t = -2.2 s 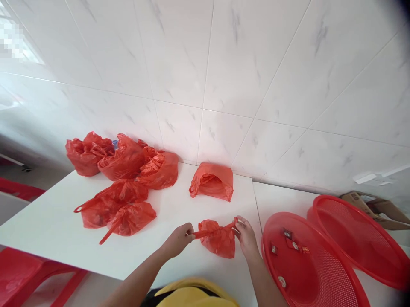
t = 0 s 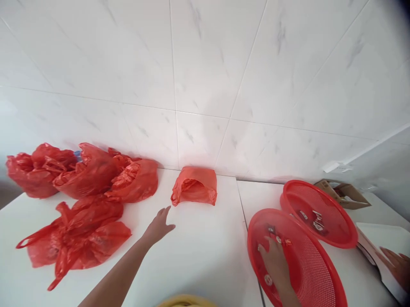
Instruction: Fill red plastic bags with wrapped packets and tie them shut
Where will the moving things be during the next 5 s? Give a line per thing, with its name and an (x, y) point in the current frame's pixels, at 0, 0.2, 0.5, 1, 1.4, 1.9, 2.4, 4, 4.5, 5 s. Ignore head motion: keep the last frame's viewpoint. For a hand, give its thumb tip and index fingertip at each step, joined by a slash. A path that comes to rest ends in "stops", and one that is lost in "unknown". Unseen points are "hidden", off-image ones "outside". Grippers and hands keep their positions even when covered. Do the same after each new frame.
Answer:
red plastic bag holding spare bags: (195, 186) (195, 186) (198, 186) (199, 193) (197, 199) (195, 189) stops
thin red plastic bag: hidden hidden hidden hidden (196, 195) (213, 207) (207, 214) (218, 233) (202, 239) (199, 243)
left hand: (171, 225)/(169, 206) (180, 201)/(176, 184) (187, 184)/(187, 170) (186, 184)/(191, 176) (190, 204)/(192, 184) (187, 189)/(188, 176) (210, 233)/(213, 209) (169, 220)/(173, 222) (166, 247)/(173, 243) (165, 237)/(166, 240)

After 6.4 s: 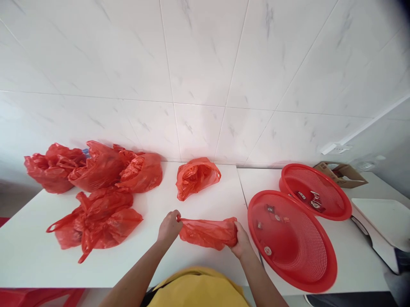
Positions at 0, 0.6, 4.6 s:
handful of small wrapped packets: (273, 217) (273, 217) (226, 231)
left hand: (179, 224)/(180, 220) (184, 214)/(184, 216) unknown
right hand: (231, 221)/(229, 222) (233, 227)/(229, 230) (227, 230)/(226, 223)

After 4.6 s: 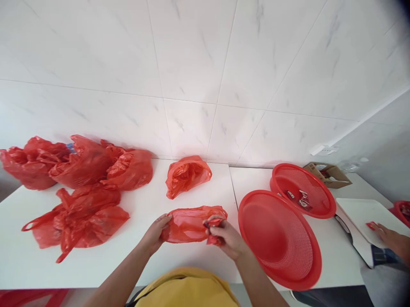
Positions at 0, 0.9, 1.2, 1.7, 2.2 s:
handful of small wrapped packets: (213, 229) (190, 223) (190, 224) (186, 220) (183, 221)
right hand: (211, 229)/(212, 221) (222, 216)/(222, 213) (213, 216)/(216, 210) (220, 211)/(225, 217) (220, 213)/(220, 220)

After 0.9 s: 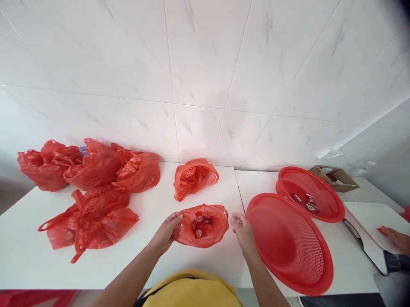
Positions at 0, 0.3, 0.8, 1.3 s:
left hand: (184, 215)/(183, 219) (183, 216)/(181, 222) (181, 211)/(183, 209) (184, 213)/(186, 206)
right hand: (232, 219)/(231, 215) (222, 218)/(224, 212) (231, 213)/(235, 219) (231, 215)/(230, 222)

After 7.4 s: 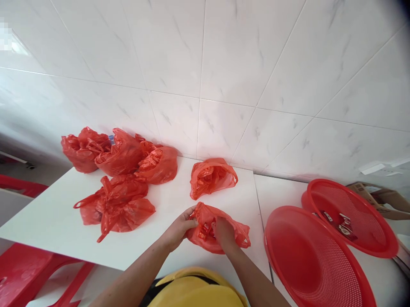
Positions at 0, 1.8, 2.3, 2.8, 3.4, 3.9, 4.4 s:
thin red plastic bag: (214, 229) hidden hidden (217, 228) (216, 225) (208, 248) (207, 244)
handful of small wrapped packets: (208, 229) hidden hidden (214, 230) (216, 225) hidden hidden
left hand: (200, 224)/(203, 205) (202, 212)/(208, 192) unknown

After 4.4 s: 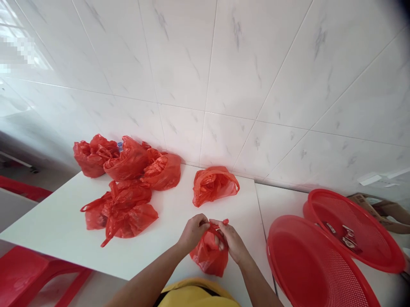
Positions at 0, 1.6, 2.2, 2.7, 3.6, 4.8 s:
thin red plastic bag: (211, 250) (210, 249) (183, 232) (130, 206) stops
left hand: (206, 226)/(210, 226) (191, 247)/(195, 230) (168, 227)/(175, 226) (138, 214)/(134, 201) (165, 248)/(165, 225) (206, 210)/(210, 199)
right hand: (220, 221)/(209, 225) (231, 241)/(230, 241) (220, 256)/(218, 262) (219, 255)/(218, 261) (221, 255)/(219, 261) (221, 256)/(221, 255)

